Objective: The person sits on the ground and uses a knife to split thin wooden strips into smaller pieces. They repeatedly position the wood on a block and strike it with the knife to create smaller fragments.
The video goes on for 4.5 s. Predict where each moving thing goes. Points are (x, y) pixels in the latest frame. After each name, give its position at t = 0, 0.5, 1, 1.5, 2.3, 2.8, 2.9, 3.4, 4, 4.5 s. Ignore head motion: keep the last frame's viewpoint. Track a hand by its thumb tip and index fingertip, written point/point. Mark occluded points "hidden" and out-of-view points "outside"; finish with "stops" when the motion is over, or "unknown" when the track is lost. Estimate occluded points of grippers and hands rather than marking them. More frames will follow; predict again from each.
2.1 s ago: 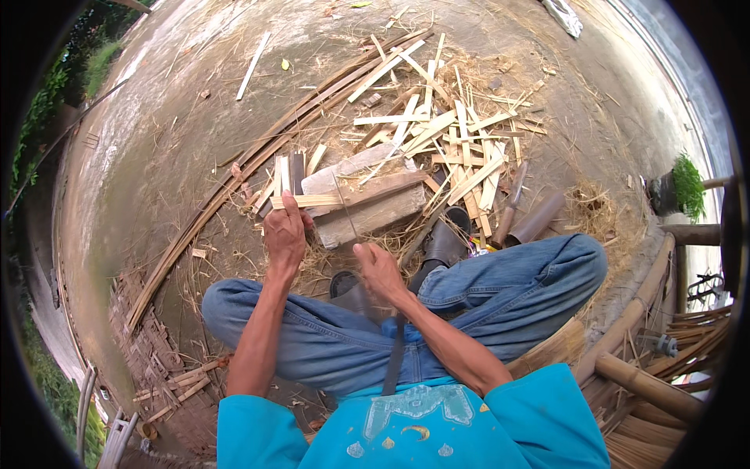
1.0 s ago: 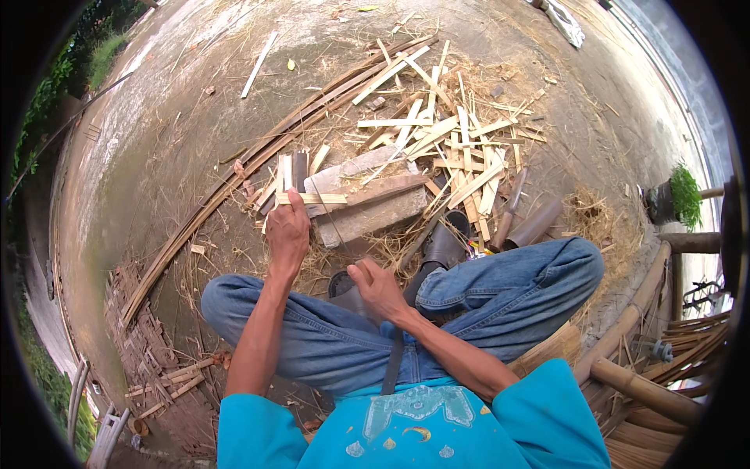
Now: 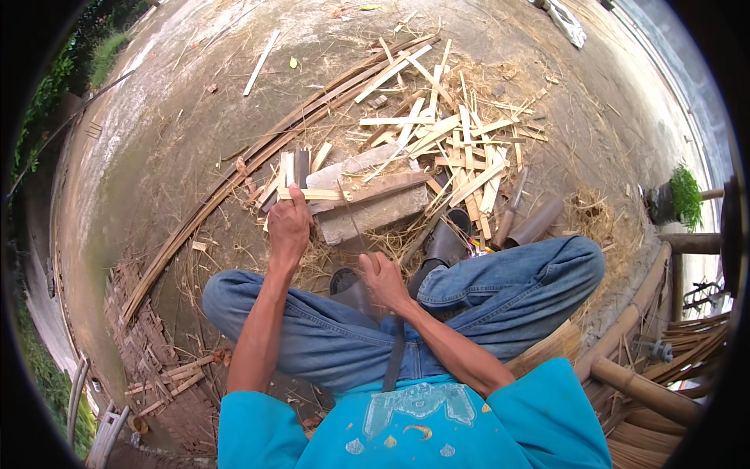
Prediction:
long knife with wooden handle: (359, 237) (363, 237) (396, 142) (313, 161) (332, 211) (319, 223) (354, 222) (332, 220) (334, 229) (353, 230)
short flat bamboo strip: (313, 195) (306, 191) (359, 171) (320, 180) (315, 193) stops
left hand: (294, 186)/(308, 226) (283, 178)/(305, 211) (323, 186)/(335, 213) (313, 182)/(309, 176) (287, 187)/(298, 209) stops
right hand: (360, 259)/(371, 271) (365, 253)/(371, 266) (366, 167)/(371, 174) (327, 191)/(344, 179) (329, 230)/(340, 249) (333, 239)/(344, 253) (345, 237)/(354, 254) (335, 240)/(342, 257) (341, 244)/(352, 258) (351, 245)/(361, 258)

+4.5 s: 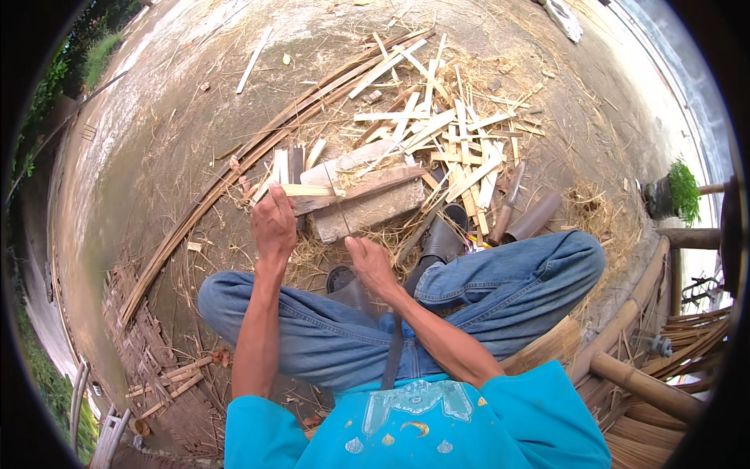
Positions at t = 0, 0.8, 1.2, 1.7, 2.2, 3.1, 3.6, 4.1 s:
long knife with wooden handle: (348, 227) (353, 227) (357, 233) (359, 229) (326, 226) (350, 224) (353, 222) (476, 165)
short flat bamboo strip: (306, 190) (305, 190) (297, 184) (300, 186) (309, 193) (306, 192) (204, 200) hidden
left hand: (277, 186)/(291, 210) (276, 182)/(291, 206) (283, 181)/(278, 162) (292, 177)/(293, 182) (290, 184)/(302, 212) (286, 183)/(302, 209) (188, 182)/(194, 169) (228, 291)/(231, 295)
right hand: (346, 243)/(357, 256) (351, 240)/(362, 258) (362, 235)/(356, 256) (364, 231)/(356, 251) (330, 240)/(337, 254) (345, 238)/(357, 254) (351, 238)/(364, 250) (460, 179)/(466, 185)

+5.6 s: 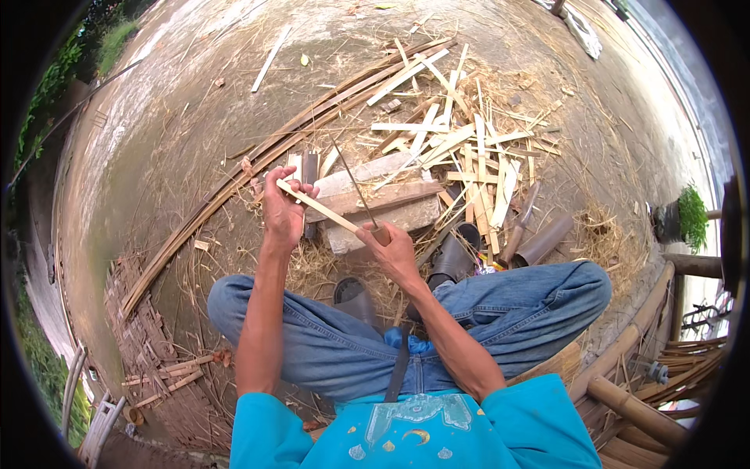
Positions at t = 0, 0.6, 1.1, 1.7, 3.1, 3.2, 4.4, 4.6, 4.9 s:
long knife with wooden handle: (367, 209) (387, 219) (387, 220) (378, 222) (376, 238) (377, 237) (346, 223) (340, 223) (327, 218)
short flat bamboo strip: (319, 206) (314, 193) (321, 195) (328, 200) stops
left hand: (281, 172)/(295, 165) (285, 177)/(291, 172) (294, 180)/(307, 179) (311, 192)/(316, 205) (314, 185)/(321, 183) (313, 185)/(320, 183) (311, 185)/(319, 215) (307, 188)/(319, 219) (298, 189)/(308, 216)
right hand: (356, 234)/(365, 238) (380, 236)/(391, 238) (381, 236)/(386, 242) (374, 238)/(379, 248) (379, 244)/(372, 262) (381, 243)/(372, 260) (348, 238)/(354, 251) (338, 235)/(350, 244) (331, 234)/(343, 245)

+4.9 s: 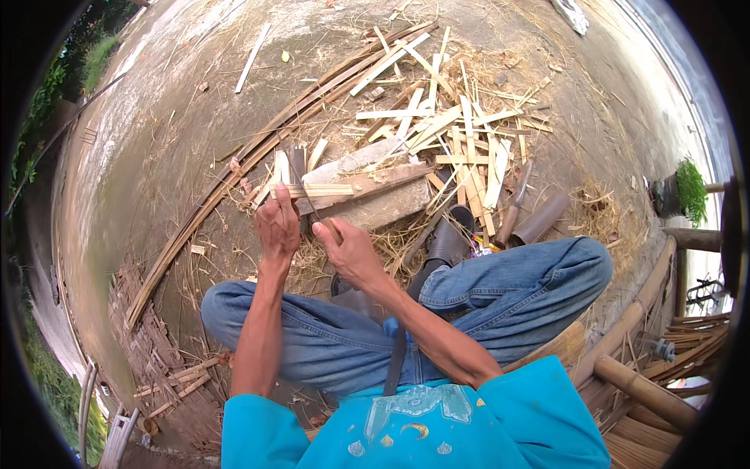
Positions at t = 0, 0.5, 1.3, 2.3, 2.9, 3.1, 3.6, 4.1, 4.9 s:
long knife with wooden handle: (315, 212) (327, 206) (343, 208) (366, 211) (331, 220) (352, 217) (365, 222) (370, 214) (350, 125)
short flat bamboo strip: (314, 190) (315, 192) (318, 188) (319, 185) (318, 187) (316, 184) (316, 188) (310, 178) (352, 180)
left hand: (283, 186)/(296, 211) (286, 181)/(302, 209) (291, 182)/(304, 213) (296, 179)/(304, 212) (293, 181)/(302, 213) (291, 180)/(301, 211) (293, 177)/(304, 211) (275, 171)/(300, 198) (323, 174)/(310, 153)
right hand: (320, 228)/(333, 238) (331, 218)/(341, 234) (343, 222)/(355, 235) (358, 222)/(369, 238) (344, 233)/(355, 248) (352, 233)/(363, 247) (361, 230)/(373, 246) (370, 223)/(372, 242) (348, 177)/(365, 165)

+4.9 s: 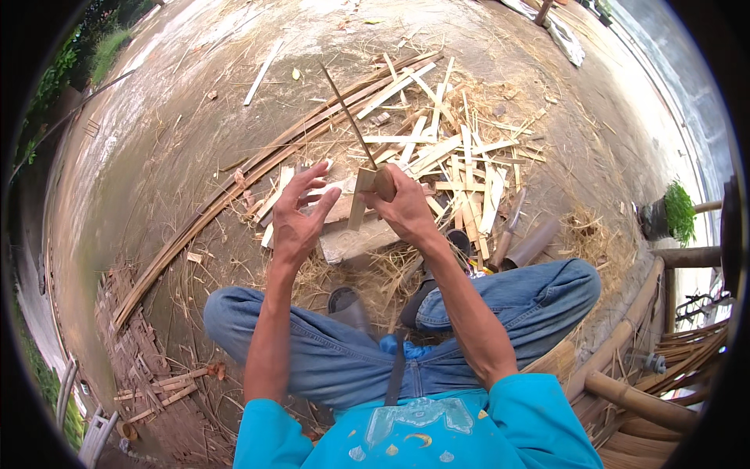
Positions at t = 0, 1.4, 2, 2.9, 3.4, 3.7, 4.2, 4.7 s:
long knife with wooden handle: (363, 145) (309, 216) (302, 216) (315, 211) (331, 224) (337, 228) (345, 223) (317, 218)
short flat bamboo strip: (361, 198) (314, 201) stops
left hand: (337, 189)/(324, 169) (289, 194)/(298, 210) (284, 195)/(294, 201) (285, 189)/(297, 197) (284, 192)/(296, 202) (280, 193)/(293, 205) (281, 191)/(293, 209) (281, 193)/(291, 215)
right hand: (358, 195)/(374, 185) (320, 233)/(325, 254) (312, 228)/(319, 248) (317, 225)/(326, 245) (326, 231)/(335, 251) (331, 237)/(343, 257) (341, 235)/(343, 255) (319, 238)/(328, 252)

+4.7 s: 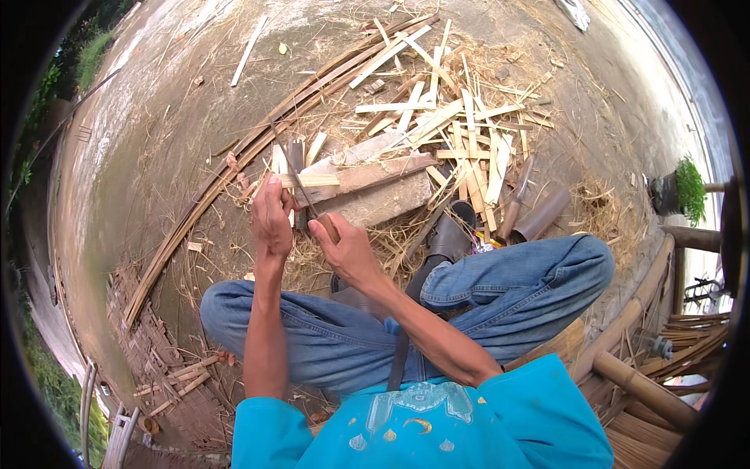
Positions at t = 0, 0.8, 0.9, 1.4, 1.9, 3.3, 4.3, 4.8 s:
long knife with wooden handle: (308, 202) (310, 209) (334, 214) (315, 223) (351, 224) (367, 231) (362, 227) (378, 193)
short flat bamboo strip: (304, 181) (303, 177) (305, 184) (301, 179) (300, 177) (307, 172) (301, 180) (336, 202)
left hand: (267, 180)/(280, 200) (267, 174)/(280, 192) (268, 172)/(280, 190) (263, 176)/(276, 195) (262, 172)/(276, 193) (277, 164)/(285, 159) (257, 166)/(269, 179) (304, 175)/(309, 178)
right hand: (311, 222)/(323, 236) (320, 226)/(333, 239) (328, 224)/(341, 239) (327, 239)/(338, 252) (351, 237)/(362, 249) (373, 231)/(358, 252) (360, 240)/(371, 254) (366, 224)/(383, 224)

